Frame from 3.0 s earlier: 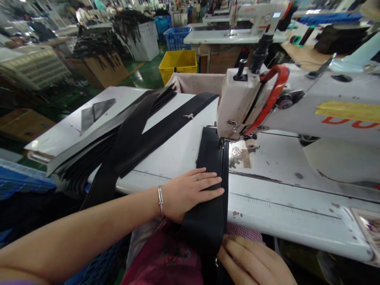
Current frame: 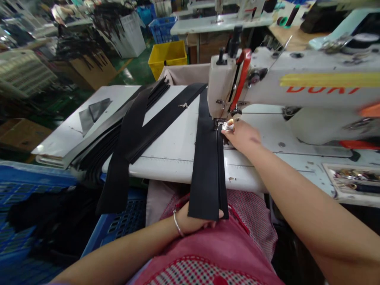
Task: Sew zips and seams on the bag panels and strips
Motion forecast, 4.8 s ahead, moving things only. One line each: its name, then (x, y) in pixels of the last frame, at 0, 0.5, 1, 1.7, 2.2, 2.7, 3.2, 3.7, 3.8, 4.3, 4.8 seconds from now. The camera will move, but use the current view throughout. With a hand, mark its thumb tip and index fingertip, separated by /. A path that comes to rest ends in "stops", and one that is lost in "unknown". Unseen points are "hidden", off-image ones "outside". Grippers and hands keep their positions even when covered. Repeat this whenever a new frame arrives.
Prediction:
black fabric strip with zipper: (208, 154) (208, 154) (208, 146) (209, 142) (208, 141) (208, 142) (208, 147) (208, 143) (208, 142) (207, 134) (205, 125)
metal thread snips: hidden (230, 214) (248, 200) (249, 180) (247, 178) (246, 176) (240, 209) (234, 205) (233, 204) (227, 199) (224, 184)
left hand: (222, 209)/(221, 218) (226, 217)/(219, 222) (209, 176)/(206, 184) (204, 170)/(203, 183) (202, 169)/(202, 182) (202, 169)/(201, 183) (202, 183)/(223, 172) (204, 181)/(221, 167) (203, 182)/(221, 167) (203, 171)/(219, 158) (200, 171)/(219, 159)
right hand: (224, 133)/(228, 130) (231, 199)/(218, 191) (230, 197)/(230, 185) (228, 176)/(230, 180) (228, 176)/(229, 181) (226, 174)/(229, 181) (242, 194)/(228, 185) (229, 195)/(218, 189) (229, 196)/(218, 191) (230, 186)/(219, 184) (228, 174)/(220, 174)

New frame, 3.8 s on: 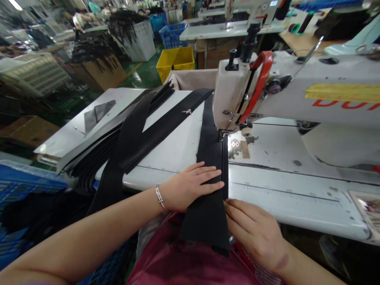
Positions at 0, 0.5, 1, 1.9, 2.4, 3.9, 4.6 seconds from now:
black fabric strip with zipper: (211, 155) (210, 145) (208, 134) (208, 124) (209, 124) (209, 119) (209, 114)
metal thread snips: (238, 236) (231, 230) (227, 209) (227, 189) (236, 181) (236, 165) (236, 155)
left hand: (203, 202)/(224, 186) (203, 187)/(223, 174) (201, 188)/(222, 175) (215, 171)/(223, 165) (214, 166)/(221, 164) (213, 153)/(219, 154) (213, 143)/(218, 144)
right hand: (234, 226)/(220, 216) (235, 213)/(221, 207) (232, 197)/(223, 195) (228, 180)/(220, 175) (234, 173)/(224, 167) (232, 161)/(224, 152) (232, 152)/(225, 142)

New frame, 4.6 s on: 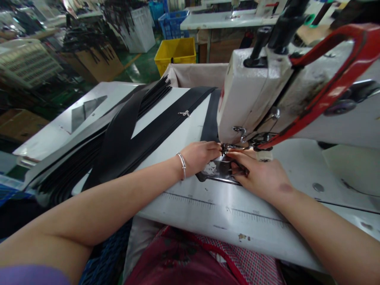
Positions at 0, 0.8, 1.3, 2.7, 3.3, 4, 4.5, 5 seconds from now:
black fabric strip with zipper: (160, 130) (160, 130) (191, 172) (238, 219) (243, 221) (247, 224) stops
plain black fabric strip: (115, 141) (115, 141) (115, 141) (172, 206) (186, 205) (207, 205) stops
metal thread snips: (242, 171) (238, 170) (212, 224) (238, 204) (239, 192) (241, 198) (241, 195) (240, 190)
left hand: (215, 155)/(221, 155) (199, 148)/(204, 138) (199, 187)/(194, 161) (148, 237)/(171, 222) (176, 201)/(193, 183) (205, 183)/(225, 171) (207, 181)/(226, 168) (207, 175)/(227, 164)
right hand: (237, 167)/(230, 155) (238, 166)/(229, 152) (214, 215)/(207, 195) (240, 197)/(234, 179) (234, 189)/(227, 173) (233, 188)/(229, 172) (235, 187)/(231, 170) (236, 184)/(231, 167)

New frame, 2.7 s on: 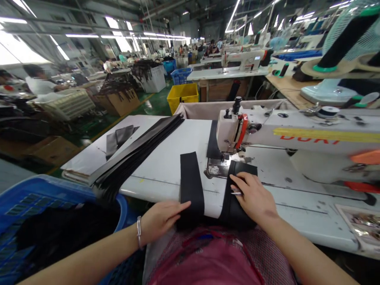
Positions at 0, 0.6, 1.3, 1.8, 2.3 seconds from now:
plain black fabric strip: (192, 194) (200, 196) (215, 195) stops
metal thread snips: (236, 192) (236, 184) (238, 187) (237, 186) (237, 183)
left hand: (177, 213)/(192, 202) (194, 192)/(204, 179) (213, 181)/(226, 171) (214, 179)/(226, 170) (214, 175)/(227, 167)
right hand: (236, 186)/(232, 176) (232, 182)/(227, 173) (232, 182)/(229, 172) (233, 182)/(230, 171) (234, 180)/(230, 169)

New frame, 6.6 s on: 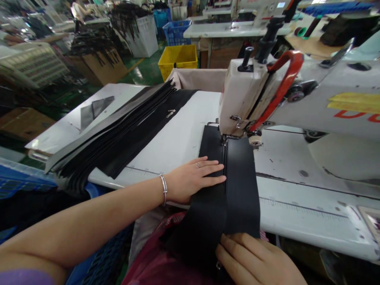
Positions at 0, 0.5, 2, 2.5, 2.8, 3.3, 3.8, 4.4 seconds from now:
black fabric strip with zipper: hidden (242, 179) (241, 168) (242, 197) (241, 197) (239, 194) (242, 199) (244, 196)
plain black fabric strip: (209, 202) (212, 192) (209, 179) (207, 187) (207, 184) (208, 177) (209, 181) (210, 173)
metal thread snips: hidden (237, 252) (240, 213) (241, 165) (245, 175) (253, 192) outside outside
left hand: (198, 194)/(225, 180) (196, 207)/(225, 183) (208, 181)/(228, 165) (207, 182)/(227, 174) (201, 189)/(228, 184) (189, 220)/(193, 208) (222, 255)/outside (203, 200)/(227, 192)

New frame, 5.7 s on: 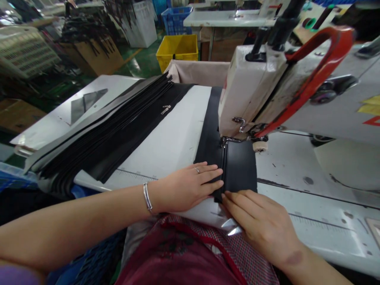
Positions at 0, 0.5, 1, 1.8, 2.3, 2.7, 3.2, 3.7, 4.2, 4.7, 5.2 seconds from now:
black fabric strip with zipper: (145, 127) (145, 127) (145, 127) (145, 127) (145, 127) (145, 127) (145, 127) (145, 127) (158, 156) (222, 207) (240, 197)
black fabric strip with zipper: (241, 164) (240, 155) (240, 151) (239, 148) (242, 144) hidden hidden hidden hidden hidden hidden
plain black fabric strip: (210, 146) (211, 128) (211, 127) (211, 127) (211, 121) (211, 118) stops
metal thread snips: (233, 226) (232, 198) (235, 190) (238, 180) (236, 170) (233, 169) (229, 168) (229, 166) (205, 225) (231, 199) (237, 234)
left hand: (210, 196)/(224, 184) (214, 170)/(226, 160) (221, 166)/(225, 164) (216, 169)/(222, 163) (220, 158)/(222, 155) (219, 158)/(223, 152) (219, 158)/(224, 153) (220, 159)/(226, 151) (167, 170)/(167, 157) (167, 183)/(173, 175) (97, 130)/(92, 126)
right hand: (232, 210)/(223, 202) (234, 186)/(224, 182) (233, 179)/(224, 170) (232, 173)/(225, 162) (231, 166)/(227, 150) (230, 165)/(227, 148) (232, 165)/(226, 149) (232, 161)/(227, 144) (202, 212)/(194, 193) (231, 196)/(233, 176) (231, 222)/(226, 199)

